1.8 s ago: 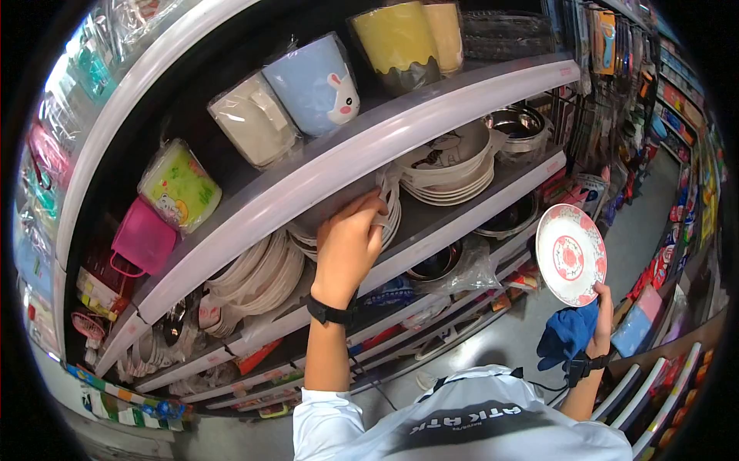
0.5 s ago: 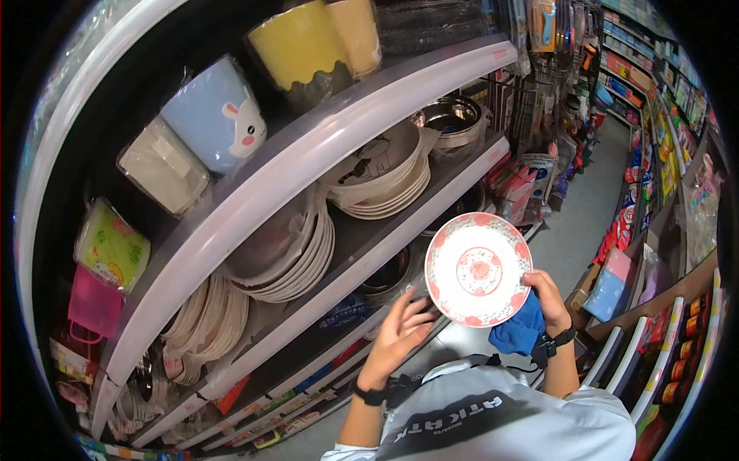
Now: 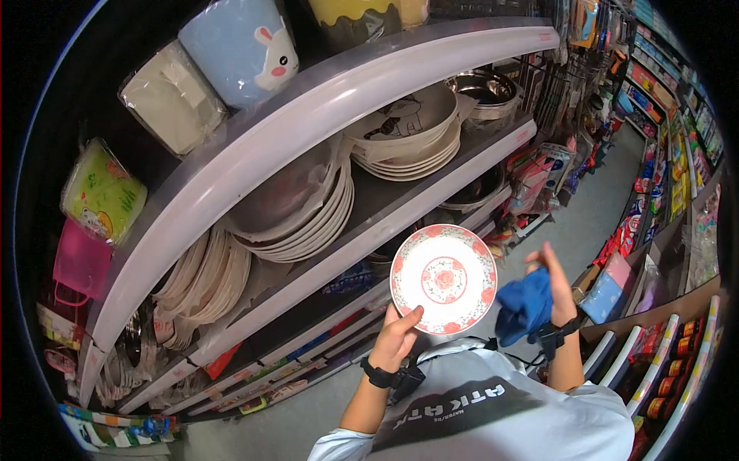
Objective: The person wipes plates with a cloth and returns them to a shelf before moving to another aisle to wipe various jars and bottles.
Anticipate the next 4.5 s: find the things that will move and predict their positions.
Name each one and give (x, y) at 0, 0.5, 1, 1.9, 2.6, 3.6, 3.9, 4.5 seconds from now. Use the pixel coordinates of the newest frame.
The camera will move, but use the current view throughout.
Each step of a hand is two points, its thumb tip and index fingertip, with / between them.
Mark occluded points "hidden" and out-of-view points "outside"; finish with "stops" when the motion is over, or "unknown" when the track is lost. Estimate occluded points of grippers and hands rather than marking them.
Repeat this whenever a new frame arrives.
white plate with red floral pattern: (443, 279) (440, 297) (422, 303) (422, 302) (433, 291) (429, 274) (426, 296) (419, 282)
blue cloth: (523, 305) (451, 267) (441, 306) (415, 295) (451, 306) (447, 286) (456, 299) (433, 299)
left hand: (419, 308)/(415, 283) (434, 335)/(429, 297) (409, 343)/(407, 311) (405, 337)/(405, 306) (407, 308)/(412, 293) (414, 299)/(410, 281) (395, 308)/(402, 290) (409, 317)/(402, 298)
right hand: (548, 245)/(531, 263) (445, 290)/(445, 264) (450, 340)/(435, 339) (417, 328)/(405, 314) (466, 338)/(446, 327) (462, 329)/(443, 317) (469, 327)/(455, 322) (448, 341)/(426, 330)

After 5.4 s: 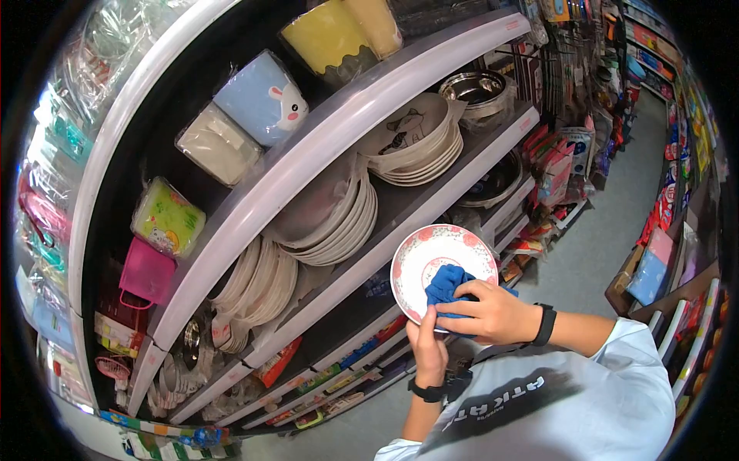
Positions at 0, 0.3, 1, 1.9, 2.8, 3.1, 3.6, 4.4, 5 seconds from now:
white plate with red floral pattern: (445, 277) (435, 283) (447, 291) (310, 235) (309, 205) (311, 200) (305, 206) (315, 215) (313, 213)
blue cloth: (449, 290) (465, 291) (486, 263) (502, 253) (387, 244) (382, 225) (380, 202) (409, 183) (388, 192)
left hand: (428, 309)/(424, 293) (409, 304)/(413, 288) (404, 309)/(419, 293) (273, 276)/(284, 248) (326, 268)/(293, 244) (346, 258)/(311, 234) (355, 256)/(322, 227) (365, 262)/(329, 219) (362, 263)/(324, 226)
right hand: (471, 328)/(448, 320) (481, 321)/(462, 319) (499, 286)/(486, 270) (491, 207)/(482, 219) (358, 179)/(352, 193) (353, 167)/(350, 183) (332, 144)/(335, 157) (372, 119)/(371, 134) (345, 147)/(351, 156)

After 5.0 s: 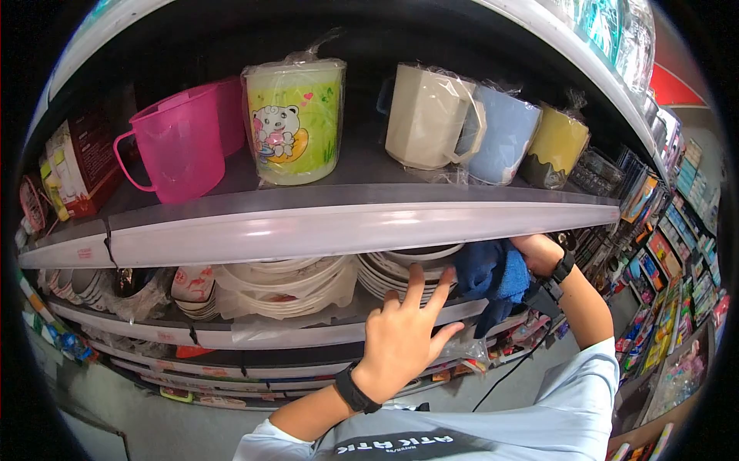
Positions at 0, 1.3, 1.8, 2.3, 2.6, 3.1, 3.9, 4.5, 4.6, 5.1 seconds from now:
blue cloth: (491, 277) (492, 369) (482, 378) (483, 383) (480, 383) (479, 380) (502, 383) (498, 378) (497, 386) (509, 383)
white plate with blue flower: hidden hidden hidden hidden hidden (272, 281) (356, 401) (468, 382) (475, 382) (490, 373)
left hand: (456, 326)/(450, 274) (225, 244)/(221, 235) (204, 233)/(209, 232) (208, 224)/(216, 230) (207, 223)/(223, 225) (193, 287)/(193, 257) (326, 439)/(311, 403) (449, 411)/(437, 386) (452, 406)/(443, 383) (478, 391)/(476, 381)
right hand: (489, 219)/(475, 225) (514, 337)/(503, 345) (503, 349)/(493, 354) (503, 355)/(493, 360) (501, 356)/(492, 359) (503, 353)/(492, 355) (513, 352)/(506, 359) (494, 400)/(496, 385) (491, 418)/(492, 398) (501, 417)/(494, 408)

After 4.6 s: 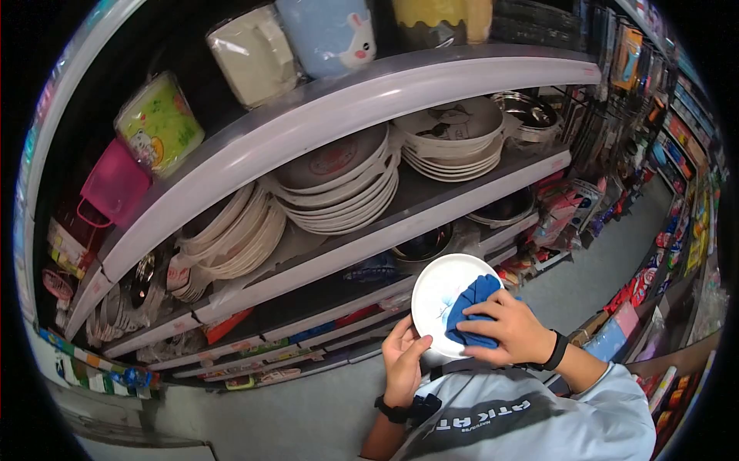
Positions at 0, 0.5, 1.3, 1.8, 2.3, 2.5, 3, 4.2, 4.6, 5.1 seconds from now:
blue cloth: (475, 310) (494, 304) (437, 303) (399, 301) (378, 313) (371, 313) (364, 323) (437, 314) (426, 315) (417, 324)
white plate with blue flower: (456, 305) (474, 293) (400, 305) (363, 306) (342, 330) (338, 312) (344, 342) (166, 289) (171, 258) hidden
left hand: (430, 338)/(420, 311) (458, 317)/(460, 304) (367, 332)/(374, 315) (333, 334)/(338, 315) (311, 357)/(317, 336) (325, 356)/(320, 333) (318, 366)/(322, 346) (141, 329)/(146, 308) (145, 274)/(152, 263) (150, 235)/(163, 234)
right hand: (474, 351)/(469, 326) (493, 348)/(475, 339) (448, 333)/(438, 331) (414, 329)/(401, 326) (399, 346)/(384, 342) (385, 352)/(370, 347) (397, 347)/(362, 342) (440, 322)/(441, 293) (423, 320)/(421, 295) (411, 333)/(409, 311)

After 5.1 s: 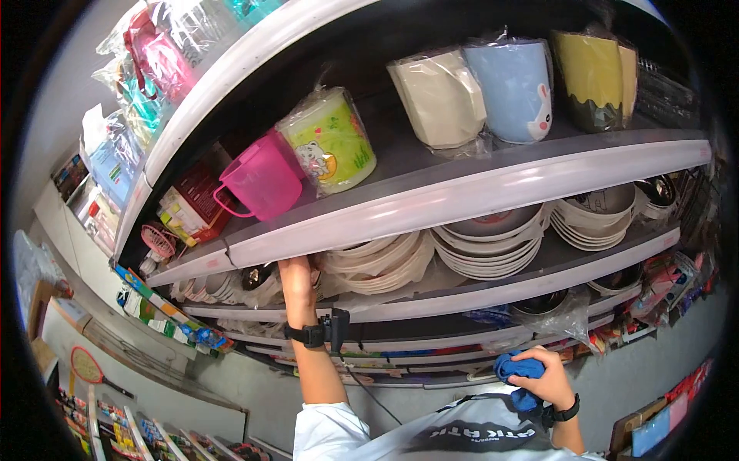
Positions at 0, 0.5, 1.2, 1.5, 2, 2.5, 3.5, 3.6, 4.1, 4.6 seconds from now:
blue cloth: (518, 375) (509, 379) (419, 358) (367, 362) (359, 357) (353, 349) (241, 315) (233, 317) (200, 317) (184, 314)
left hand: (291, 235)/(304, 237) (307, 269)/(311, 262) (432, 385)/(429, 374) (387, 382)/(382, 378) (353, 375)/(345, 371) (313, 354)/(304, 341) (235, 431)/(234, 429) (235, 432)/(233, 430) (221, 426)/(222, 424) (190, 403)/(190, 402)
right hand: (511, 381)/(516, 361) (503, 387)/(508, 369) (419, 370)/(421, 343) (383, 371)/(370, 346) (362, 359)/(362, 341) (361, 367)/(352, 353) (247, 328)/(237, 324) (239, 329)/(229, 327) (205, 326)/(197, 323) (187, 322)/(180, 318)

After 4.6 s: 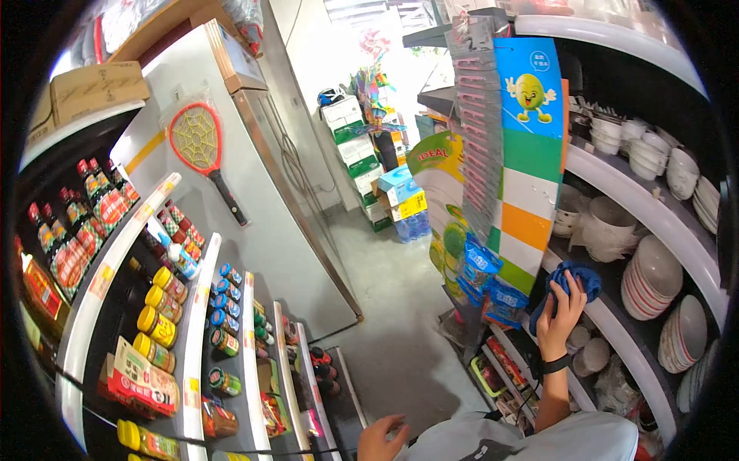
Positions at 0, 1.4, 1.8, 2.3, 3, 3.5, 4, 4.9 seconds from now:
blue cloth: (570, 286) (595, 392) outside outside hidden hidden hidden hidden
left hand: (405, 426)/(401, 416) (295, 429)/(284, 425) (442, 447)/(440, 438) unknown
right hand: (555, 299)/(554, 284) (624, 398)/(635, 386) outside/(610, 459) outside unknown

